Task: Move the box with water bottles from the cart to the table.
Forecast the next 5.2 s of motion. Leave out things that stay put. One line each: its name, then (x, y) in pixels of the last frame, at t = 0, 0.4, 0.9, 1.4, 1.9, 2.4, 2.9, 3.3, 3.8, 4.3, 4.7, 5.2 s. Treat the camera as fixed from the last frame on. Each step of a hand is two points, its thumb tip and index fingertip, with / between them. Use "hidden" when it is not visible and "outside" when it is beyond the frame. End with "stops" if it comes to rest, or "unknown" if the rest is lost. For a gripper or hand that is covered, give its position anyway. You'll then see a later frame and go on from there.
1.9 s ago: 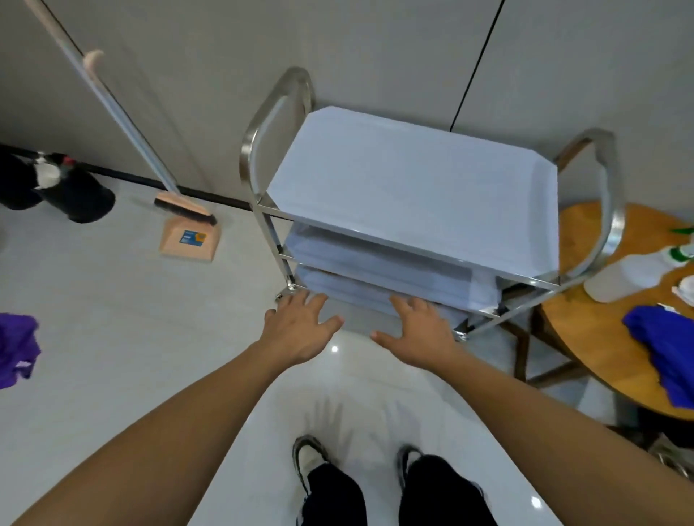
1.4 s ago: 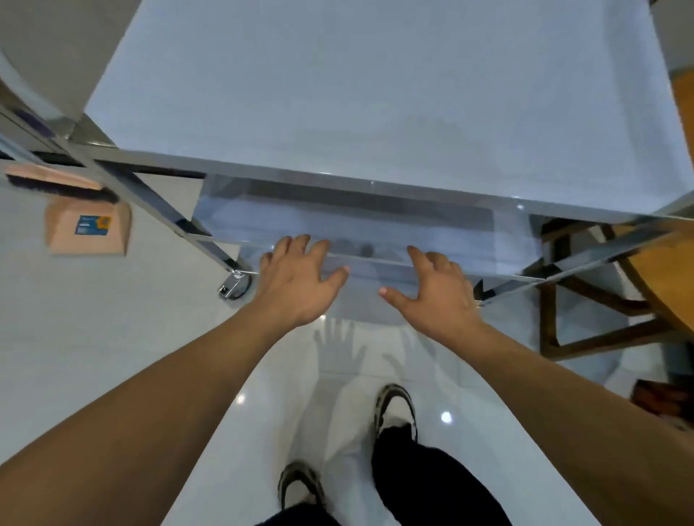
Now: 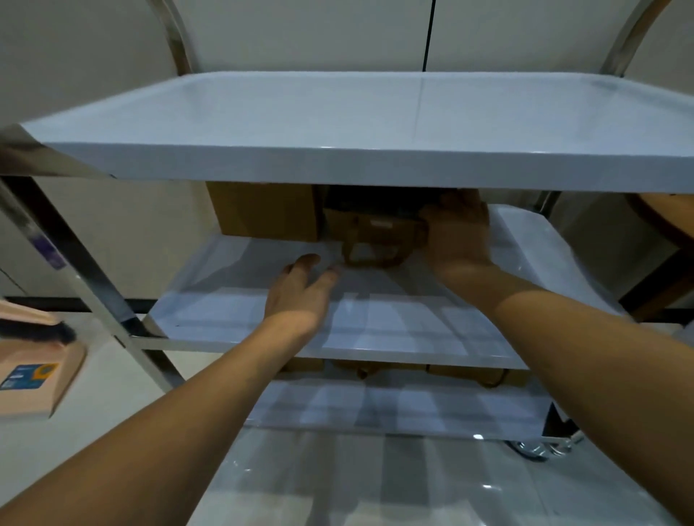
brown paper bag with water bottle: (376, 226) (416, 269) (431, 283) hidden hidden hidden hidden hidden hidden hidden hidden hidden
left hand: (333, 261)/(319, 252) (354, 265)/(351, 260) (342, 329)/(350, 317) (259, 394)/(222, 383) unknown
right hand: (429, 237)/(432, 233) (463, 306)/(461, 296) (462, 378)/(425, 313) outside unknown

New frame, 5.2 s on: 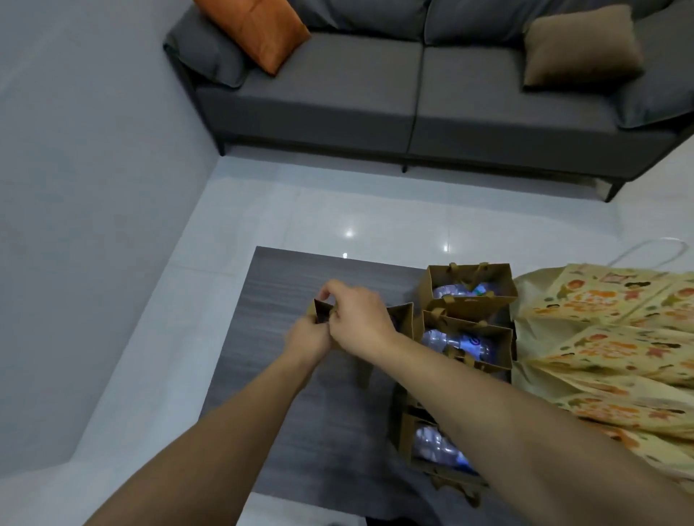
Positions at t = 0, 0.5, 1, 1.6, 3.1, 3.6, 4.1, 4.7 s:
brown paper bag with water bottle: (371, 328) (360, 269) (354, 267) (322, 310) hidden hidden hidden hidden
left hand: (333, 328)/(335, 328) (334, 306)/(324, 285) (325, 292)/(316, 272) (315, 297)/(324, 260) unknown
right hand: (337, 311)/(321, 296) (350, 273)/(348, 262) (364, 257)/(359, 251) (369, 373)/(389, 335) unknown

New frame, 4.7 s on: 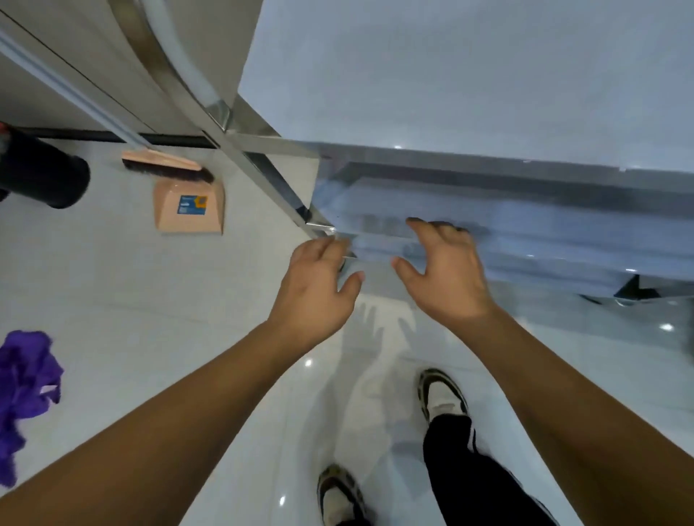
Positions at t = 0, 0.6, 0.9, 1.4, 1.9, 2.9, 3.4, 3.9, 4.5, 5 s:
brown paper bag labeled 4: hidden (397, 79) (397, 79) (388, 87) (387, 136) (392, 139) (398, 163) (405, 427) hidden hidden
left hand: (357, 273)/(347, 243) (381, 161)/(377, 145) (372, 157)/(370, 140) (374, 150)/(335, 116) (331, 145)/(345, 156) (329, 147)/(343, 158) (345, 175)/(348, 176) (343, 364)/(328, 360) unknown
right hand: (397, 258)/(412, 222) (397, 192)/(408, 156) (412, 136)/(421, 80) (410, 111)/(433, 108) (419, 169)/(436, 153) (374, 182)/(389, 168) (357, 239)/(377, 245) (405, 385)/(419, 428) unknown

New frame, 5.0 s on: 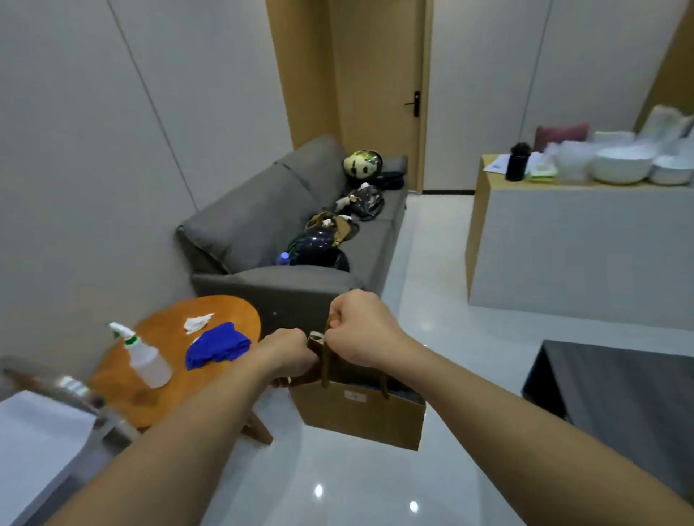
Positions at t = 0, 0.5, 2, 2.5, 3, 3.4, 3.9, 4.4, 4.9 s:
brown paper bag labeled 4: (360, 399) (514, 351) outside outside outside hidden hidden hidden hidden
left hand: (317, 355)/(309, 365) (488, 314)/(477, 321) outside outside outside outside (308, 521)/outside outside outside
right hand: (330, 330)/(330, 338) (525, 313)/(523, 313) outside outside outside (679, 467)/outside (304, 498)/outside (178, 510)/(138, 519) outside

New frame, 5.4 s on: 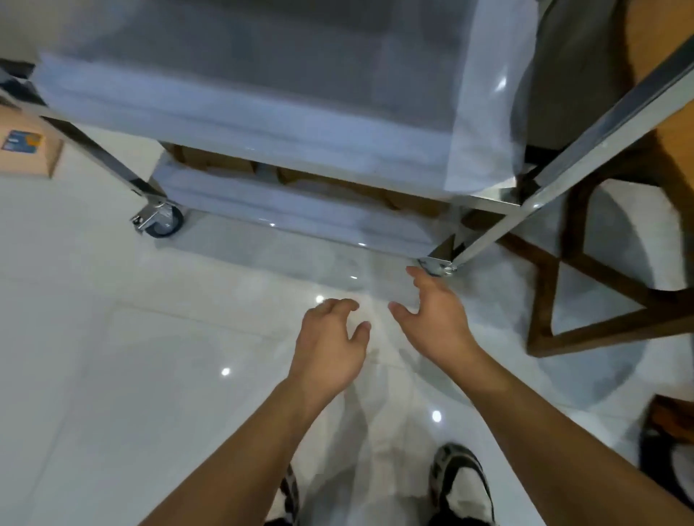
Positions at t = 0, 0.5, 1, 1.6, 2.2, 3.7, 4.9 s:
brown paper bag labeled 1: (418, 204) (418, 204) (401, 200) (394, 220) (391, 221) hidden hidden
left hand: (366, 320)/(357, 300) (374, 244)/(368, 232) (359, 211)/(343, 207) (369, 215)/(379, 216) (362, 229)/(371, 226) unknown
right hand: (391, 301)/(411, 264) (392, 241)/(394, 201) (398, 232)/(396, 225) (379, 254)/(373, 251) (377, 250)/(384, 235) unknown

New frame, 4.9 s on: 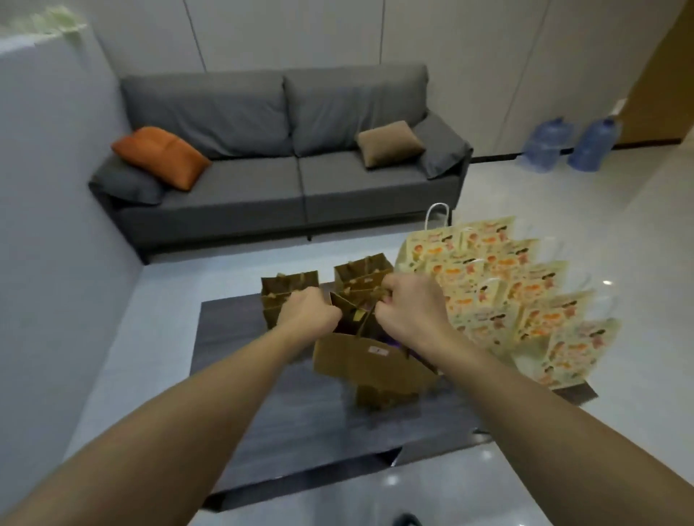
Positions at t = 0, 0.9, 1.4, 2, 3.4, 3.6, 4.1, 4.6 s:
brown paper bag labeled 1: (372, 349) (288, 332) (294, 337) (312, 337) hidden hidden hidden hidden
left hand: (334, 308)/(331, 314) (255, 341)/(256, 343) (271, 354)/(273, 355) (346, 299)/(348, 301) unknown
right hand: (385, 297)/(389, 309) (281, 323)/(278, 323) (294, 334)/(295, 334) (355, 332)/(365, 319) unknown

